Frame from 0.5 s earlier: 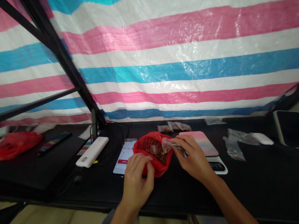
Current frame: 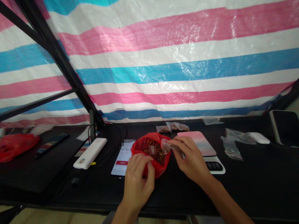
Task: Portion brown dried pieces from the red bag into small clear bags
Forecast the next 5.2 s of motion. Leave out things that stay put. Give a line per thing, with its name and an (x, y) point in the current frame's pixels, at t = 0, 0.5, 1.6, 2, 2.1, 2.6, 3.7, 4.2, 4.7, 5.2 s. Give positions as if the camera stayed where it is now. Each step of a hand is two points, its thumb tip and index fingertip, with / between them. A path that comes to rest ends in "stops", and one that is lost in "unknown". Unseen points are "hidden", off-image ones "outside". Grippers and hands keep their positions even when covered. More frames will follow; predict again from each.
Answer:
small clear bag of brown pieces: (171, 147) (171, 146) (199, 144) (199, 144) (199, 144) (199, 144) (170, 152) (195, 142) (200, 146) (199, 147)
left hand: (148, 162)/(154, 161) (145, 162)/(150, 161) (152, 162)/(158, 161) (156, 161)/(162, 161) (156, 161)/(162, 161) (158, 162)/(165, 162) (146, 164)/(152, 164) (150, 164)/(156, 165) (154, 165)/(161, 166) (154, 165)/(161, 166)
right hand: (174, 147)/(167, 142) (173, 146)/(168, 141) (210, 143)/(204, 132) (222, 145)/(212, 136) (220, 143)/(211, 136) (201, 143)/(198, 134) (174, 154)/(166, 147) (196, 143)/(194, 134) (207, 141)/(205, 132) (205, 142)/(203, 135)

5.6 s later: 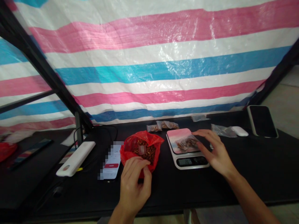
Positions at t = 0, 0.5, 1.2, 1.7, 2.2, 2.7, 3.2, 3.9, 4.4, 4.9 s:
small clear bag of brown pieces: (186, 144) (183, 142) (158, 149) (185, 138) (184, 139) (184, 139) (184, 139) (187, 142) (170, 146) (126, 162)
left hand: (144, 165)/(151, 165) (147, 165)/(155, 165) (136, 166)/(142, 166) (138, 167)/(144, 166) (142, 167)/(149, 167) (167, 173)/(175, 170) (173, 164)/(178, 154) (175, 168)/(181, 157) (167, 161)/(159, 145) (131, 153)/(131, 149)
right hand: (196, 141)/(192, 135) (183, 141)/(181, 137) (161, 148)/(155, 143) (184, 137)/(183, 132) (208, 131)/(204, 128) (208, 132)/(201, 131) (206, 134)/(200, 133) (198, 139)/(195, 133) (173, 148)/(170, 145) (144, 149)/(144, 147)

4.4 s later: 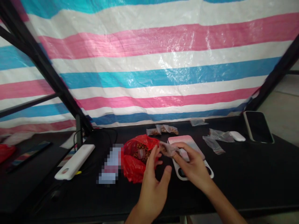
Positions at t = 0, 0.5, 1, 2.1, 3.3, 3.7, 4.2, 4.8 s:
small clear bag of brown pieces: (169, 150) (125, 165) (129, 170) (131, 163) (126, 164) (163, 144) (183, 146) (183, 146)
small clear plastic scoop cup: (142, 153) (141, 154) (151, 148) (143, 151) (137, 159) (143, 155) stops
left hand: (166, 164)/(158, 148) (131, 156)/(131, 153) (133, 164)/(134, 159) (136, 158)/(132, 152) (127, 159)/(126, 147) (117, 167)/(125, 149) (123, 170)/(128, 163) (130, 176)/(137, 174)
right hand: (172, 152)/(169, 148) (144, 152)/(143, 150) (152, 151)/(143, 141) (146, 155)/(140, 145) (135, 169)/(128, 154) (165, 150)/(162, 140) (191, 146)/(188, 134) (196, 146)/(195, 136)

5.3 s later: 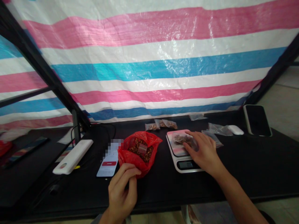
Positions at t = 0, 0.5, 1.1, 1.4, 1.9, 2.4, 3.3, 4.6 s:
small clear bag of brown pieces: (184, 139) (151, 150) (143, 156) (145, 158) (145, 158) (142, 157) (144, 157) (153, 171)
left hand: (132, 172)/(142, 174) (145, 154)/(150, 151) (142, 154)/(147, 149) (142, 152)/(149, 151) (139, 152)/(141, 148) (137, 152)/(144, 150) (141, 152)/(146, 152) (142, 162)/(147, 165)
right hand: (186, 142)/(185, 133) (157, 157)/(153, 150) (150, 149)/(148, 150) (153, 149)/(154, 155) (150, 147)/(151, 152) (146, 147)/(147, 148) (145, 150)/(144, 150) (162, 146)/(157, 150)

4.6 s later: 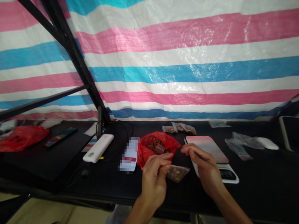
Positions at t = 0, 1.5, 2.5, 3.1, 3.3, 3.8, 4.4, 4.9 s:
small clear bag of brown pieces: (177, 172) (201, 129) stops
small clear zip bag: (219, 124) (216, 124) (214, 134) (218, 139) (224, 132) (171, 173) (166, 174) (166, 171)
left hand: (167, 162)/(172, 165) (162, 161)/(169, 153) (164, 162)/(172, 160) (161, 162)/(169, 160) (164, 163)/(171, 163) (170, 159)/(176, 155) (180, 180)/(177, 161) (173, 171)/(180, 169)
right hand: (189, 149)/(182, 152) (218, 125)/(219, 121) (207, 127)/(205, 127) (217, 134)/(218, 130) (217, 128)/(218, 122) (176, 174)/(168, 160) (175, 181)/(164, 163) (173, 174)/(163, 164)

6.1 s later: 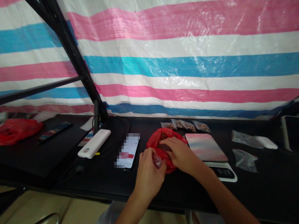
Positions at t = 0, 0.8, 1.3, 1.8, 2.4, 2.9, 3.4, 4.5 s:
small clear zip bag: (157, 161) (153, 155) (148, 152) (149, 150) (152, 154) (150, 153) (152, 153) (156, 158)
small clear plastic scoop cup: (164, 146) (164, 146) (165, 145) (169, 141) (158, 151) (157, 151) (156, 149) (169, 147)
left hand: (161, 161)/(159, 158) (160, 154)/(155, 142) (156, 149)/(151, 141) (156, 149)/(147, 140) (155, 155)/(152, 136) (154, 153)/(152, 150) (156, 153)/(153, 145) (162, 154)/(156, 156)
right hand: (170, 151)/(159, 146) (167, 151)/(158, 142) (165, 149)/(158, 141) (166, 144)/(164, 136) (160, 154)/(149, 147) (161, 153)/(153, 148) (167, 154)/(153, 144) (173, 149)/(164, 144)

